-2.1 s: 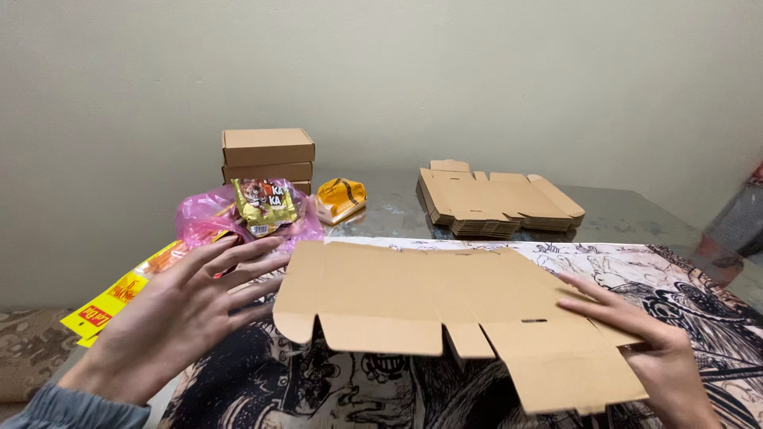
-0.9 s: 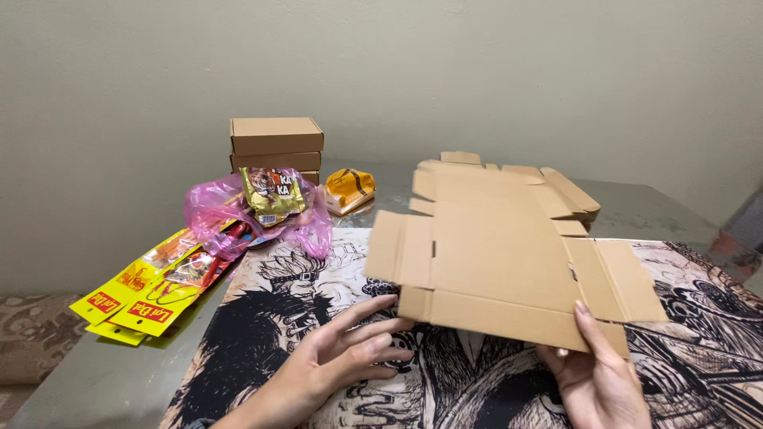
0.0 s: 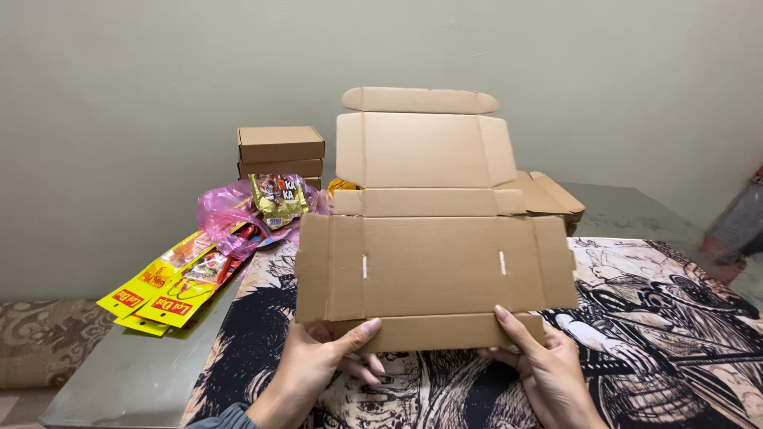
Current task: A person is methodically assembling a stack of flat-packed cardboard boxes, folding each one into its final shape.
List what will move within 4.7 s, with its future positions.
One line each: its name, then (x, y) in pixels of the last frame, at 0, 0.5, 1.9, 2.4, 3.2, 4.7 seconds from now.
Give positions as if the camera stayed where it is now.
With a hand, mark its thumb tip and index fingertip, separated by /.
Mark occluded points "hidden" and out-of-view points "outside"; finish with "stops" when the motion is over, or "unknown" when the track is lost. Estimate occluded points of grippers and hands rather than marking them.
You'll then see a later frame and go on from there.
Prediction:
flat die-cut cardboard box blank: (429, 214) (427, 213) (435, 163) (431, 174) (433, 166) (432, 175)
left hand: (378, 326)/(377, 317) (378, 324)/(377, 318) (399, 242)/(394, 242) (392, 252)/(378, 247) (393, 244)/(377, 241) (398, 262)/(383, 245)
right hand: (502, 316)/(499, 312) (508, 314)/(504, 310) (497, 237)/(504, 247) (491, 246)/(495, 255) (489, 245)/(490, 252) (500, 244)/(501, 252)

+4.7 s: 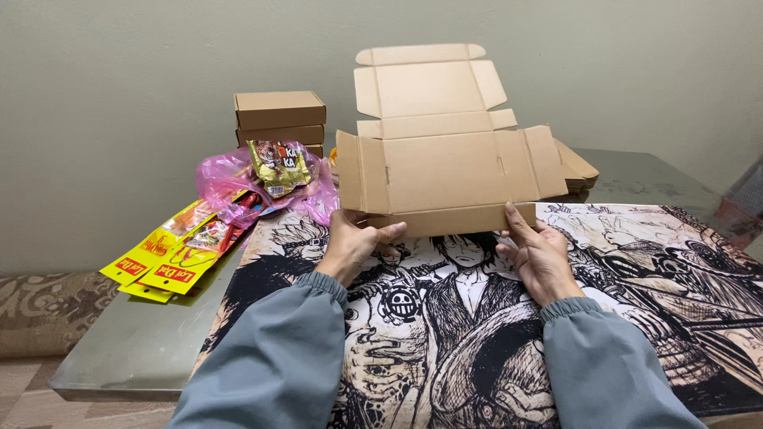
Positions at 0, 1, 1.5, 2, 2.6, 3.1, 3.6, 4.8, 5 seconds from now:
flat die-cut cardboard box blank: (438, 133) (438, 120) (437, 150) (443, 132) (435, 150) (440, 155) (452, 157) (443, 150) (429, 159)
left hand: (402, 225)/(387, 209) (400, 220)/(389, 205) (412, 233)/(403, 218) (411, 233)/(397, 215) (413, 217)/(385, 223) (405, 209)/(382, 212) (412, 213)/(402, 213) (416, 233)/(415, 212) (417, 228)/(422, 218)
right hand: (509, 206)/(509, 215) (504, 209)/(499, 218) (520, 209)/(514, 207) (517, 207)/(514, 208) (499, 214)/(496, 209) (499, 214)/(500, 209) (511, 211)/(523, 209) (494, 216)/(494, 221) (501, 210)/(499, 214)

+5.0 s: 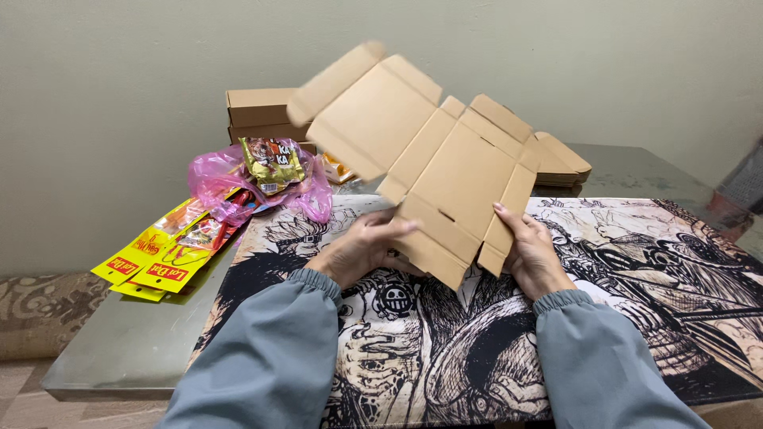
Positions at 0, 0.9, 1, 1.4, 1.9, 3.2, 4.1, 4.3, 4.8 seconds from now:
flat die-cut cardboard box blank: (423, 155) (397, 161) (399, 162) (397, 164) (382, 161) (362, 156) (366, 156) (379, 161) (388, 164)
left hand: (412, 224)/(417, 215) (410, 220)/(391, 223) (415, 225)/(399, 226) (427, 229)/(408, 225) (417, 221)/(397, 225) (413, 217)/(385, 210) (410, 225)/(387, 212) (420, 228)/(401, 214) (425, 237)/(405, 221)
right hand: (495, 206)/(494, 210) (474, 213)/(474, 214) (476, 210)/(475, 212) (473, 210)/(469, 212) (463, 219)/(462, 215) (477, 212)/(470, 214) (471, 219)/(466, 220) (460, 230)/(458, 233) (452, 233)/(453, 235)

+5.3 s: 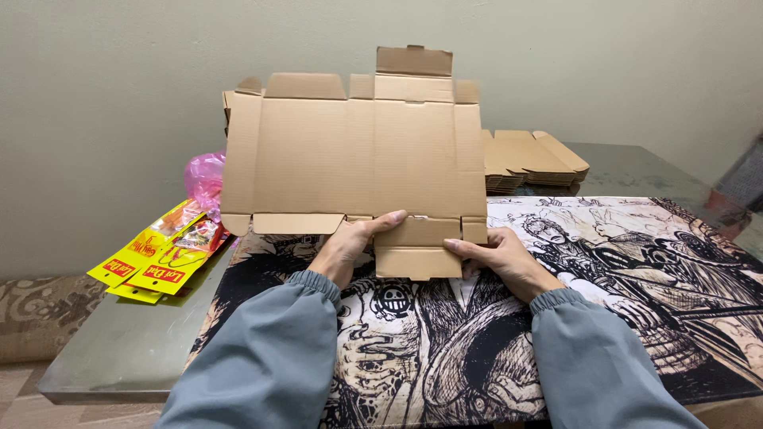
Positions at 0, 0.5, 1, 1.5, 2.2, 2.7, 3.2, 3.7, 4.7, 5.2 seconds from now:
flat die-cut cardboard box blank: (364, 156) (366, 156) (371, 156) (391, 146) (411, 143) (443, 128) (444, 124) (453, 130) (453, 127) (469, 144)
left hand: (409, 218)/(387, 215) (407, 200)/(389, 206) (405, 211)/(409, 206) (393, 199)/(403, 201) (386, 197)/(398, 197) (390, 205)/(371, 194) (391, 207)/(375, 196) (396, 208)/(397, 194) (408, 231)/(388, 213) (416, 244)/(403, 222)
right hand: (449, 249)/(448, 249) (449, 245)/(447, 243) (470, 220)/(464, 223) (492, 207)/(483, 213) (493, 204)/(486, 205) (506, 203)/(509, 199) (496, 208)/(497, 209) (504, 201)/(515, 212) (505, 201)/(499, 213) (488, 207)/(484, 220)

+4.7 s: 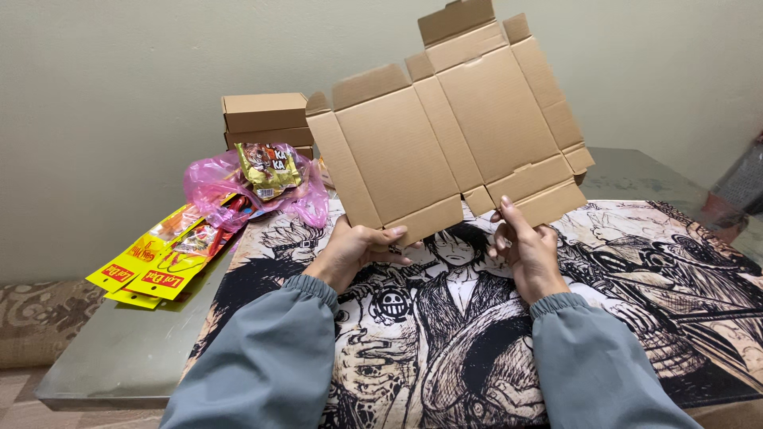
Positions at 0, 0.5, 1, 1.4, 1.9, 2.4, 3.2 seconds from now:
flat die-cut cardboard box blank: (451, 131) (466, 148) (471, 145) (475, 147) (479, 155) (479, 162) (480, 154)
left hand: (406, 235)/(386, 217) (415, 248)/(401, 225) (411, 247)/(395, 229) (416, 246)/(400, 227) (419, 234)/(401, 227) (424, 241)/(413, 237) (412, 241)/(409, 241)
right hand: (502, 205)/(497, 216) (486, 210)/(481, 223) (478, 210)/(473, 229) (472, 222)/(460, 222) (480, 221)/(472, 216) (465, 230)/(468, 221) (471, 228)/(477, 221)

